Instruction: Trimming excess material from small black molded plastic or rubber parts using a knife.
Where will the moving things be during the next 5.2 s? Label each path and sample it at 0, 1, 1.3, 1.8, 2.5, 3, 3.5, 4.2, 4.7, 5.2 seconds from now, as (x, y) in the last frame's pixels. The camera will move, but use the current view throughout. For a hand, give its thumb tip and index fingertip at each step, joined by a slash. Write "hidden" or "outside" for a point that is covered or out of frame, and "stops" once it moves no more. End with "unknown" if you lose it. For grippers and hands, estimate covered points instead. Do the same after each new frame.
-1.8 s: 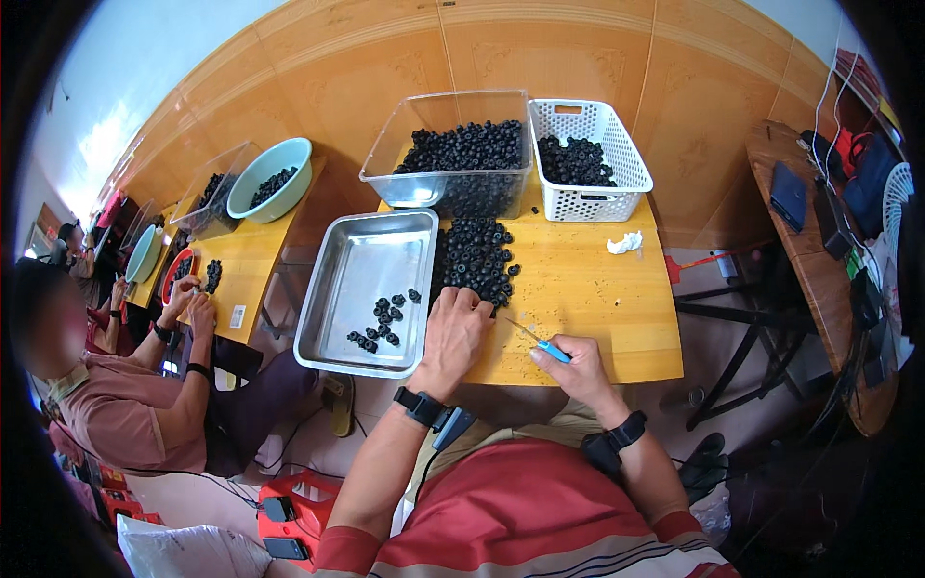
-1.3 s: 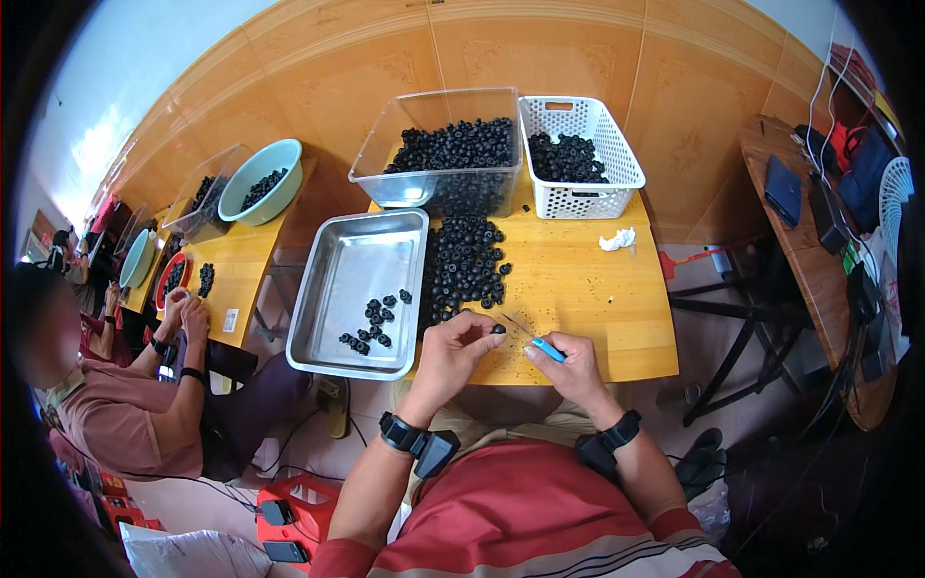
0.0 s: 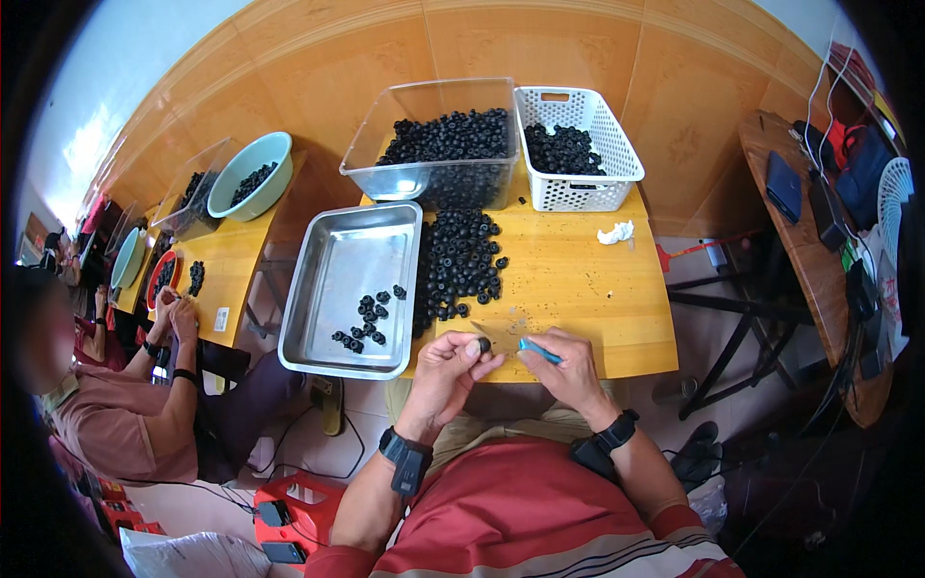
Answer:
blue-handled knife: (522, 342) (525, 336) (527, 334) (527, 335) (539, 328) (530, 334) (521, 344) (519, 346) (532, 328) (529, 329)
small black molded part: hidden hidden hidden hidden (494, 336) (487, 335) (483, 335) (481, 336) (421, 319) (357, 251)
left hand: (473, 345)/(478, 341) (403, 318)/(401, 305) (458, 320)/(459, 306) (465, 325)/(467, 320) (493, 340)/(493, 324) (479, 330)/(482, 320) (476, 335)/(477, 330) (475, 339)/(480, 334) (413, 328)/(412, 319) (443, 333)/(448, 315)
right hand: (520, 356)/(524, 342) (526, 349)/(528, 335) (527, 347)/(530, 336) (528, 345)/(530, 336) (540, 336)/(538, 335) (530, 345)/(532, 337) (520, 356)/(526, 344) (520, 356)/(527, 341) (529, 339)/(533, 328) (527, 339)/(531, 330)

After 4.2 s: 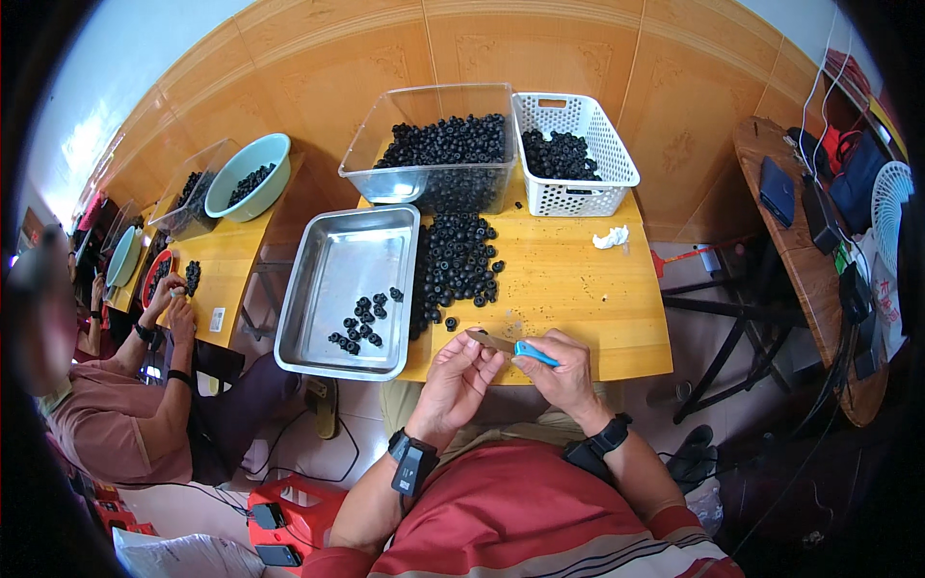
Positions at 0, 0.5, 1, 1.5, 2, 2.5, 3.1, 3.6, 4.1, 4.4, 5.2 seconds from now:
blue-handled knife: (516, 348) (529, 331) (526, 332) (528, 330) (530, 330) (518, 342) (524, 331) stops
small black molded part: (481, 335) (422, 319) (359, 250) stops
small black molded part: (451, 324) (451, 324) (451, 324) (467, 324) (482, 324) (484, 325) (481, 342) (447, 336) hidden hidden hidden
small black molded part: hidden hidden hidden hidden (438, 319) (438, 319) (438, 319) (438, 319) (438, 319) (449, 321) (481, 327)
left hand: (473, 342)/(478, 336) (411, 330)/(410, 320) (441, 335)/(445, 318) (455, 342)/(464, 326) (480, 331)/(480, 317) (473, 328)/(482, 318) (472, 341)/(480, 334) (437, 337)/(440, 332) (428, 326)/(428, 313) (434, 329)/(434, 320) (475, 327)/(479, 319)
right hand: (517, 358)/(524, 343) (526, 342)/(529, 331) (524, 342)/(528, 333) (527, 342)/(531, 334) (529, 341)/(531, 334) (519, 353)/(523, 343) (521, 348)/(525, 337) stops

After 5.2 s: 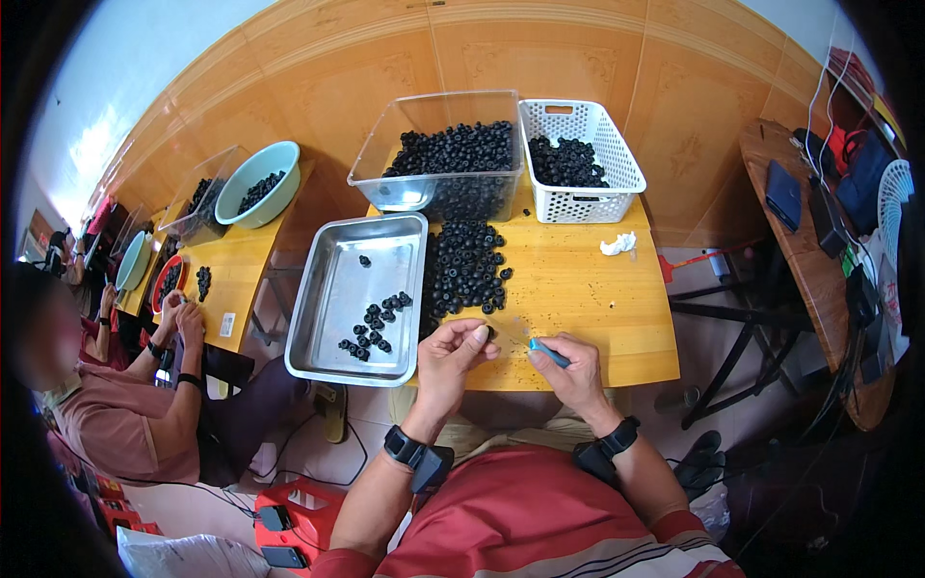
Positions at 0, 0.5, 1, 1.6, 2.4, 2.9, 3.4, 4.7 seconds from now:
small black molded part: (488, 334) (485, 329) (484, 345) (481, 345) (392, 304) hidden hidden hidden
left hand: (482, 334)/(487, 326) (472, 332)/(482, 325) (469, 338)/(478, 339) (468, 340)/(474, 341) (397, 319)/(392, 311) (490, 315)/(491, 296) (505, 313)/(502, 302) (499, 340)/(495, 327)
right hand: (531, 353)/(535, 344) (525, 360)/(531, 350) (528, 353)/(533, 344) (525, 367)/(530, 353) (529, 356)/(532, 346) (540, 347)/(540, 343) (542, 346)/(542, 342) (548, 344)/(545, 343)

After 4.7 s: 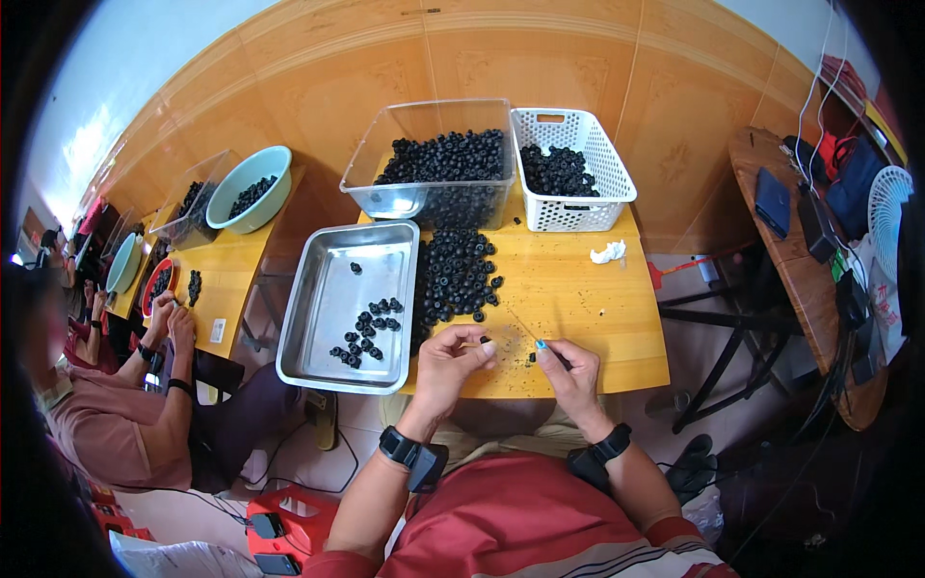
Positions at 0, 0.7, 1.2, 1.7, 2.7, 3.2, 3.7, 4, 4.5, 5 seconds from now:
blue-handled knife: (539, 344) (523, 354) (517, 360) (528, 341) (518, 362) (519, 354) (531, 346) stops
small black molded part: (484, 341) (475, 341) (480, 342) (481, 355) (478, 356) (417, 339) (380, 290) stops
small black molded part: (478, 316) (478, 316) (478, 316) (478, 316) (478, 316) (478, 316) (478, 316) (479, 322) (480, 331) (481, 341)
left hand: (490, 348)/(486, 335) (467, 346)/(469, 337) (470, 349)/(475, 341) (472, 358)/(477, 347) (467, 360)/(474, 348) (408, 346)/(407, 333) (469, 331)/(472, 313) (472, 334)/(472, 320) (486, 348)/(480, 339) (480, 349)/(480, 337)
right hand: (539, 352)/(536, 351) (523, 365)/(527, 355) (516, 371)/(522, 361) (524, 356)/(529, 348) (516, 375)/(523, 358) (518, 367)/(522, 355) (529, 356)/(531, 350) stops

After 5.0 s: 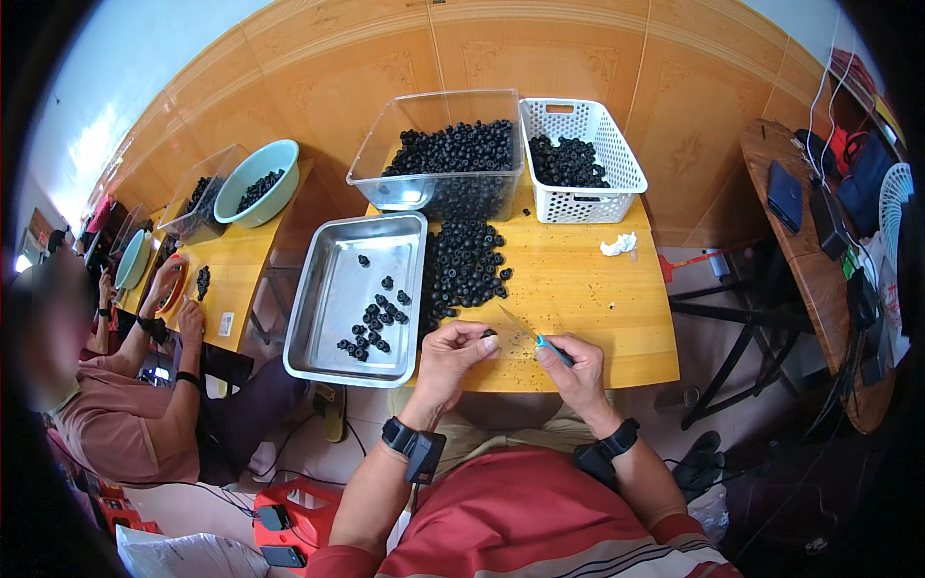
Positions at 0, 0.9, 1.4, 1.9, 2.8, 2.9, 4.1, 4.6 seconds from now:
blue-handled knife: (539, 340) (524, 354) (531, 344) stops
left hand: (488, 342)/(488, 330) (478, 345)/(483, 334) (467, 350)/(473, 339) (395, 321)/(391, 307) (405, 355)/(407, 340) (418, 367)/(423, 345) (479, 368)/(477, 351) (477, 350)/(478, 335)
right hand: (538, 351)/(540, 345) (523, 365)/(529, 356) (531, 356)/(534, 345) stops

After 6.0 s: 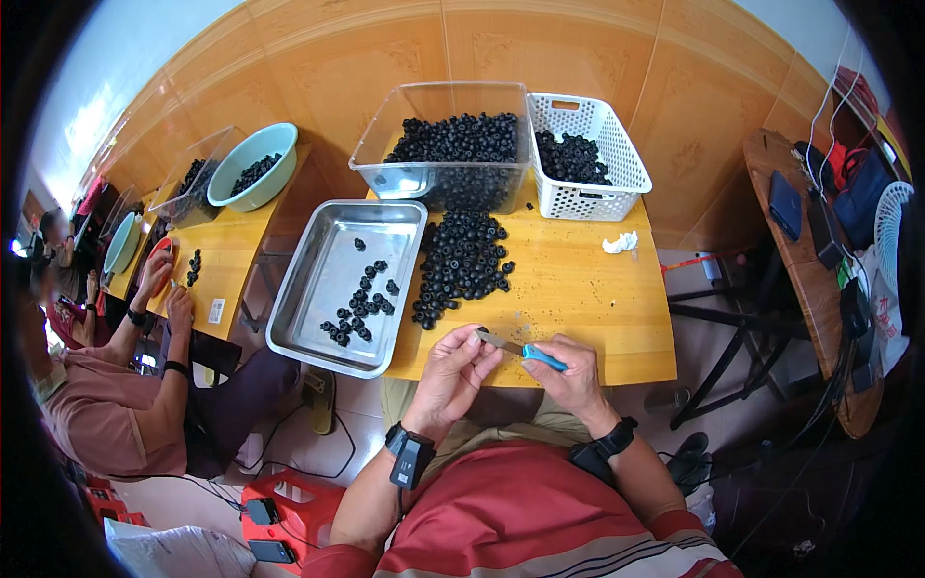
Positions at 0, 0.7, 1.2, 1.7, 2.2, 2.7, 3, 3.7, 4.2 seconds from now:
small black molded part: (481, 332) (428, 327) hidden hidden hidden hidden hidden hidden hidden
small black molded part: hidden hidden hidden hidden (450, 331) (458, 331) (463, 331) (475, 332) (473, 327)
left hand: (472, 340)/(477, 327) (415, 333)/(416, 322) (421, 338)/(426, 321) (429, 343)/(431, 333) (448, 352)/(449, 342) (446, 347)/(450, 331) (448, 349)/(453, 336) (473, 339)/(477, 325) (463, 323)/(479, 319)

